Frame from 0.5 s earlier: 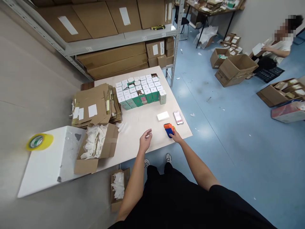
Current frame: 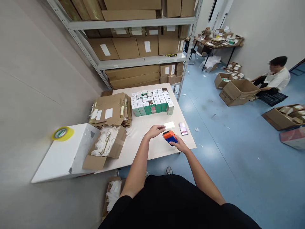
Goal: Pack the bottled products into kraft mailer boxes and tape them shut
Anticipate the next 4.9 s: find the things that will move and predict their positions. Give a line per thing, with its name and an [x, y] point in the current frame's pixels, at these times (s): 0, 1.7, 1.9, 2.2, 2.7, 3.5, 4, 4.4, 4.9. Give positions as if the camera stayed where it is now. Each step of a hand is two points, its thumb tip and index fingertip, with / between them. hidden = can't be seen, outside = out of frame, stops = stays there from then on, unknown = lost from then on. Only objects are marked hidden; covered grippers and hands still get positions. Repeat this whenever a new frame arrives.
orange and blue tape dispenser: [170, 137] [147, 129] [143, 125] [125, 126] [78, 145] [65, 154] [59, 152] stops
left hand: [166, 130]/[166, 129] [132, 128]/[132, 120] [120, 130]/[112, 120] [90, 135]/[85, 127] [39, 170]/[30, 165] [25, 180]/[16, 176] [47, 157]/[41, 152] [104, 127]/[103, 119] [135, 121]/[135, 113]
right hand: [170, 142]/[169, 135] [144, 132]/[147, 130] [141, 129]/[144, 127] [125, 131]/[126, 128] [81, 149]/[83, 147] [66, 156]/[68, 154] [74, 149]/[69, 142] [121, 127]/[122, 119] [150, 122]/[154, 116]

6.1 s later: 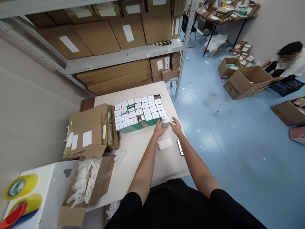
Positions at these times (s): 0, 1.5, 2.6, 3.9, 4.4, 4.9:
small green and white product box: [165, 122] [133, 149] [136, 165] [133, 169] stops
left hand: [166, 126]/[164, 120] [128, 157]/[123, 148] [133, 172]/[132, 162] [127, 165]/[125, 159] [130, 175]/[130, 164] [130, 176]/[131, 165]
right hand: [170, 123]/[172, 117] [133, 156]/[134, 146] [137, 169]/[138, 161] [136, 178]/[135, 168] [132, 169]/[135, 164] [140, 166]/[141, 162]

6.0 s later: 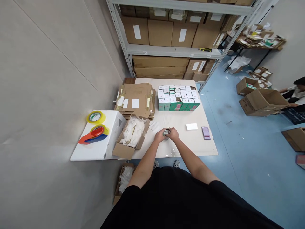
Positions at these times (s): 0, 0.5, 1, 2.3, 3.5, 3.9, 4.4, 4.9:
small green and white product box: [167, 134] [166, 134] [166, 136] [173, 141] stops
pale blue bottle: [166, 132] [166, 131] [169, 123] [172, 113] stops
left hand: [166, 138]/[167, 129] [166, 138]/[164, 128] [169, 134]/[164, 122] [175, 110]/[159, 93] [176, 109]/[160, 91] [177, 110]/[160, 93] [180, 107]/[160, 91] [177, 106]/[160, 90]
right hand: [166, 135]/[168, 132] [166, 134]/[168, 129] [173, 119]/[175, 116] [172, 126]/[181, 106] [172, 130]/[183, 109] [173, 129]/[183, 109] [174, 127]/[186, 107] [173, 126]/[182, 106]

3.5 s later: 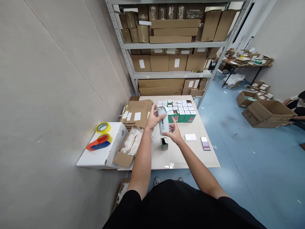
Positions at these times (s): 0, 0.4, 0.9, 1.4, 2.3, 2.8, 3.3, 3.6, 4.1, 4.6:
pale blue bottle: [163, 121] [164, 120] [164, 119] [164, 119] [163, 121] [163, 129] [160, 134] [160, 134] [162, 137] [165, 141]
left hand: [165, 115]/[154, 103] [166, 115]/[154, 104] [168, 113]/[153, 102] [165, 112]/[154, 102] [164, 114]/[157, 104] [165, 118]/[158, 110] [159, 128]/[153, 120] [161, 130]/[155, 122] [163, 138]/[162, 127] [166, 143]/[164, 136]
right hand: [163, 133]/[173, 116] [163, 132]/[173, 116] [164, 131]/[175, 114] [164, 129]/[172, 114] [162, 131]/[171, 115] [162, 137]/[170, 122] [166, 143]/[168, 138] [168, 140]/[167, 142] stops

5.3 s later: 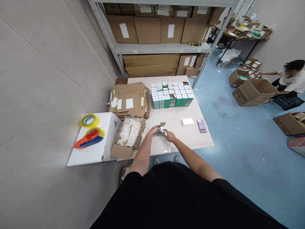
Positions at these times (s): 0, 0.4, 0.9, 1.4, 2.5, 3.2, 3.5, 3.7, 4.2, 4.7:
orange and blue tape dispenser: [90, 138] [90, 138] [90, 138] [90, 138] [90, 138] [90, 138] [90, 138] [90, 138] [93, 140] [100, 133]
small green and white product box: [161, 131] [162, 130] [161, 130] [161, 129] [158, 117] stops
left hand: [160, 129]/[160, 127] [160, 131]/[159, 127] [161, 132]/[161, 130] [159, 130]/[157, 125] [158, 115]/[155, 108] [162, 123]/[156, 115] [132, 138]/[124, 131] [115, 148]/[106, 141] [85, 168]/[76, 163] [65, 169]/[59, 165]
right hand: [165, 136]/[163, 130] [165, 132]/[165, 128] [165, 131]/[164, 130] [163, 130]/[164, 125] [168, 116]/[167, 110] [171, 117]/[170, 110] [138, 130]/[135, 123] [120, 136]/[115, 130] [95, 145]/[93, 143] [102, 140]/[101, 134]

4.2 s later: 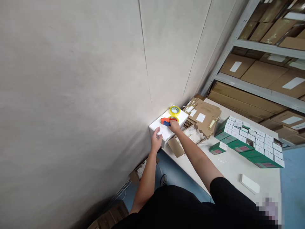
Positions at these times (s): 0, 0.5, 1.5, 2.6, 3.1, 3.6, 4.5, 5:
orange and blue tape dispenser: [169, 122] [180, 121] [249, 193] [250, 205] stops
flat kraft mailer box with white labels: [203, 114] [203, 114] [203, 114] [203, 114] [203, 114] [202, 112] [227, 102] [252, 127]
left hand: [161, 134]/[160, 127] [159, 126]/[158, 122] [249, 163]/[247, 157] [229, 143]/[226, 136] [202, 119]/[200, 113] unknown
right hand: [168, 125]/[168, 123] [178, 127]/[180, 123] [245, 194]/[244, 193] [241, 155]/[240, 149] [210, 125]/[210, 121] [199, 122]/[199, 122] [228, 116]/[232, 113] [267, 154]/[271, 148]

